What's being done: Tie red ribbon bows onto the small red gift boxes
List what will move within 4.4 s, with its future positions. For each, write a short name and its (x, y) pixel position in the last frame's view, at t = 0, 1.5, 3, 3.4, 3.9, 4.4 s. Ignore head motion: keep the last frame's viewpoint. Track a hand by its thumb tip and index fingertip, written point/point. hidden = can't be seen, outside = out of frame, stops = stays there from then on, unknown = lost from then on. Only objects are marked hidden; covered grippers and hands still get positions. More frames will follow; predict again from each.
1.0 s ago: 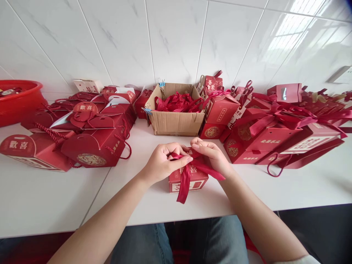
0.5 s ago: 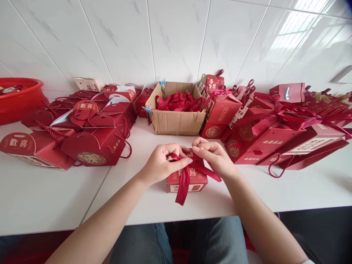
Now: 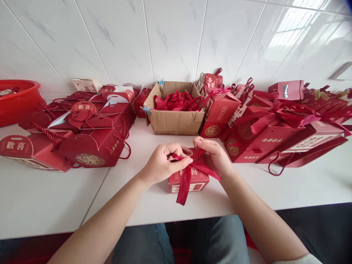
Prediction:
small red gift box with cream label: (188, 176) (188, 176) (209, 145) (218, 142) stops
red satin ribbon bow: (189, 161) (187, 164) hidden (221, 132) stops
left hand: (190, 160)/(173, 163) (177, 156)/(179, 156) (182, 153)/(181, 144) (179, 155)/(182, 146) (180, 156)/(183, 148) (177, 154)/(182, 147)
right hand: (195, 142)/(205, 153) (210, 138)/(200, 143) (198, 142)/(200, 135) (190, 151)/(186, 140) (184, 149)/(182, 145) (184, 151)/(181, 148)

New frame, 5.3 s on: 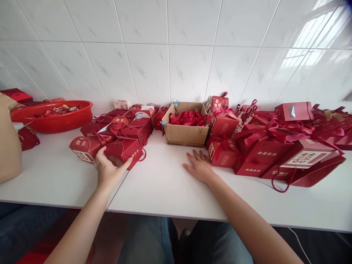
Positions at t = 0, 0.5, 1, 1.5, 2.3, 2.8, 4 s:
red gift box with cord handles: (164, 161) (184, 167) (181, 152) stops
long red satin ribbon: hidden hidden hidden hidden hidden (221, 96) (187, 136)
right hand: (184, 165)/(188, 154) (191, 162)/(190, 152) (194, 163)/(187, 157) (201, 117)/(202, 111) unknown

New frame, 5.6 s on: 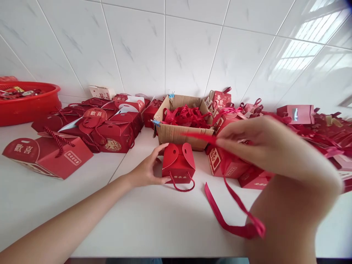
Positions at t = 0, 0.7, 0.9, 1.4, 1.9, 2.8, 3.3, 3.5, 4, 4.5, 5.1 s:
red gift box with cord handles: (178, 163) (178, 168) (178, 168) (178, 167) (178, 168) (179, 170) (182, 167) (180, 168) (175, 167) stops
long red satin ribbon: hidden (223, 191) (212, 188) (201, 187) (197, 185) (196, 179) (197, 173) (203, 138) (205, 157) (192, 174) (190, 170)
left hand: (171, 179)/(169, 145) (170, 183)/(171, 148) (170, 183)/(171, 148) (164, 166)/(168, 143) (175, 144)/(176, 143) (181, 149)/(177, 153) (186, 136)/(175, 139) (173, 161)/(159, 160) (157, 156)/(152, 161) (157, 153)/(149, 157) (161, 145)/(156, 150)

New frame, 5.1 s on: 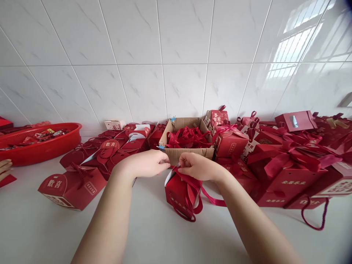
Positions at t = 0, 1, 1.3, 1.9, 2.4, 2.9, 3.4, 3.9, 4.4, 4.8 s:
red gift box with cord handles: (182, 191) (181, 191) (181, 192) (175, 194) (169, 199) (169, 206) (183, 208) (200, 206) (212, 202) (191, 206)
long red satin ribbon: (197, 191) (168, 163) (162, 160) (163, 174) (156, 172) (157, 172) (186, 147) (204, 139) (208, 140) (204, 140)
left hand: (169, 169)/(164, 173) (124, 116)/(124, 121) (110, 115)/(107, 128) (152, 147)/(146, 147) (134, 150)/(136, 137) (137, 136)/(142, 113) (195, 127)/(197, 114) (192, 130)/(194, 115) (205, 136)/(201, 130) (201, 139)/(192, 133)

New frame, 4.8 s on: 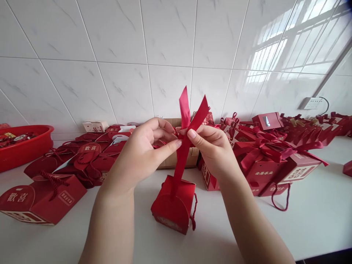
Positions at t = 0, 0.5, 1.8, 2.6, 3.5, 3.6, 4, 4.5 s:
red gift box with cord handles: (174, 204) (183, 198) (180, 193) stops
long red satin ribbon: (185, 141) (171, 147) (168, 142) (170, 141) (186, 136) (186, 135) (185, 136) (188, 143)
left hand: (183, 140)/(175, 135) (174, 137)/(179, 134) (169, 125)/(171, 133) (171, 124)/(174, 129) (188, 135)/(183, 138) (188, 136)/(183, 134) (185, 135)/(182, 132) (179, 147)/(184, 148)
right hand: (188, 132)/(183, 137) (202, 123)/(198, 129) (205, 122)/(202, 129) (203, 124)/(198, 128) (189, 140)/(188, 150) (189, 140)/(188, 151) (190, 134)/(185, 139) (191, 142)/(189, 149)

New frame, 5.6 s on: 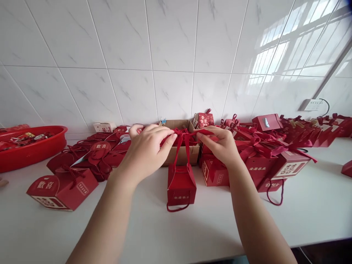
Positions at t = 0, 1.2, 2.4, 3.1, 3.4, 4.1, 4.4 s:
red gift box with cord handles: (181, 186) (181, 186) (180, 188) (180, 189) (184, 195) stops
long red satin ribbon: (184, 136) (180, 175) (180, 178) (180, 178) (180, 178) (184, 180) (191, 176)
left hand: (176, 138)/(178, 141) (143, 182)/(140, 187) (176, 177)/(160, 185) (172, 171)/(168, 183) (172, 172)/(167, 182) (173, 176)/(168, 175) (187, 169)/(186, 170)
right hand: (199, 135)/(193, 135) (230, 203)/(226, 199) (186, 178)/(199, 189) (188, 178)/(199, 190) (190, 178)/(201, 188) (203, 175)/(200, 178) (197, 177)/(191, 174)

